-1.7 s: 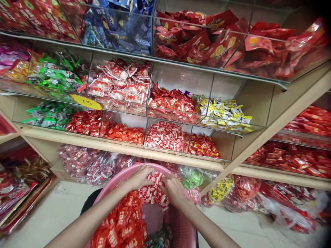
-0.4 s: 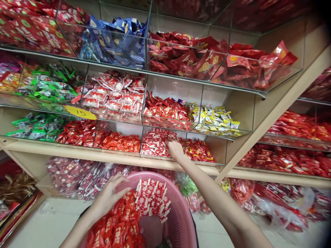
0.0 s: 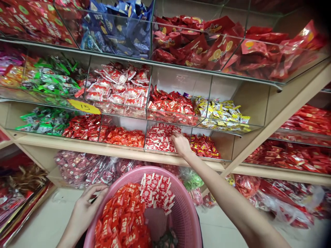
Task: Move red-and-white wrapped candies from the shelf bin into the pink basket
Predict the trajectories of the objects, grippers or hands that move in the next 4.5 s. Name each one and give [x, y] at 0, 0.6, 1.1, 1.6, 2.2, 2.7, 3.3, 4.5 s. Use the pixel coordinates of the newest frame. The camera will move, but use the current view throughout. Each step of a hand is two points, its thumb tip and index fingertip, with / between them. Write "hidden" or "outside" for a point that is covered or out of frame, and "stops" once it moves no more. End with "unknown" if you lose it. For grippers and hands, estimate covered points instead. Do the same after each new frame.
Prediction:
red-and-white wrapped candy: [173, 138] [149, 182] [147, 197] [158, 172] [152, 174] hidden hidden hidden
red-and-white wrapped candy: hidden hidden hidden hidden hidden hidden [177, 135] [157, 218]
left hand: [106, 191]/[107, 190] [145, 186]/[146, 176] [150, 201]/[147, 190] [100, 192]/[97, 182] [95, 194]/[94, 185] [99, 194]/[99, 187] [96, 198]/[95, 191] [154, 232]/[159, 217]
right hand: [174, 140]/[172, 140] [156, 177]/[156, 180] [154, 206]/[149, 199] [157, 177]/[158, 173] [153, 177]/[152, 172] [169, 142]/[170, 142] [179, 136]/[178, 137] [155, 223]/[155, 231]

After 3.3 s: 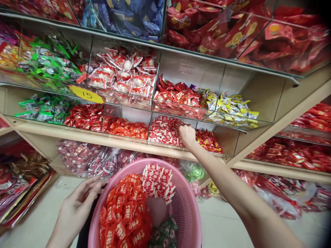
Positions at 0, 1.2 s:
red-and-white wrapped candy: [180, 129] [160, 206]
left hand: [101, 186]/[99, 179] [157, 219]/[162, 206]
right hand: [183, 129]/[182, 131] [159, 211]/[159, 218]

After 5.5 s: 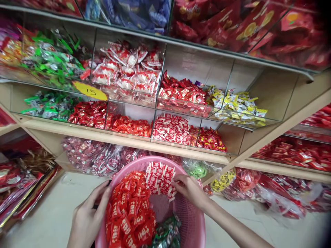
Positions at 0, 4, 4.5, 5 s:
right hand: [175, 183]/[174, 185] [168, 170]/[169, 170] [184, 128]/[181, 129] [186, 126]/[183, 127]

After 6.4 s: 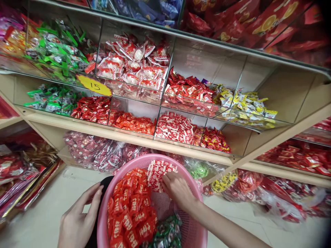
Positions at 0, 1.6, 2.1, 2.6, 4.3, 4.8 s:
red-and-white wrapped candy: hidden hidden hidden [189, 125] [164, 178] hidden
right hand: [165, 182]/[165, 184] [165, 155]/[170, 159] [190, 128]/[185, 129] [190, 130]/[188, 129] [167, 180]/[169, 180] [179, 131]/[181, 130]

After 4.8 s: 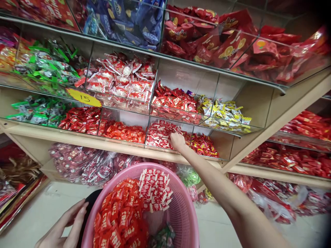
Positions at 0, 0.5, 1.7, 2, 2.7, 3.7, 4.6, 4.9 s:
red-and-white wrapped candy: hidden [174, 131] [152, 197] [157, 203] [154, 202] hidden hidden hidden
right hand: [169, 139]/[171, 138] [175, 136]/[174, 135] [185, 198]/[182, 199] [191, 201]/[188, 202] [188, 203]/[185, 204] [184, 190]/[181, 190] [173, 149]/[172, 145] [170, 143]/[173, 141]

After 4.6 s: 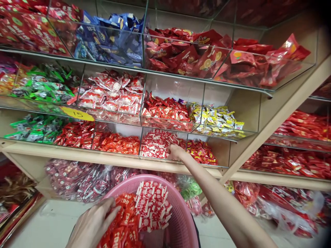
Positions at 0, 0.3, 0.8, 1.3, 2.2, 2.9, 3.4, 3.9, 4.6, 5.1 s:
red-and-white wrapped candy: hidden [167, 151] [154, 208] [154, 223] [147, 218] [149, 216] hidden hidden hidden hidden
red-and-white wrapped candy: hidden hidden hidden hidden hidden hidden hidden [148, 143] [142, 202] [137, 211]
left hand: [116, 207]/[115, 210] [119, 211]/[118, 213] [110, 215]/[110, 215] [145, 228]/[144, 239] [139, 225]/[137, 232] [140, 222]/[138, 231] [113, 213]/[121, 204] [89, 226]/[98, 213] [142, 204]/[141, 215] [138, 200]/[136, 216]
right hand: [169, 159]/[169, 155] [166, 153]/[169, 150] [158, 223]/[155, 216] [162, 227]/[161, 227] [155, 224]/[152, 228] [156, 223]/[151, 221] [152, 150]/[155, 149] [148, 143]/[148, 143] [141, 210]/[143, 206] [140, 218]/[142, 215]

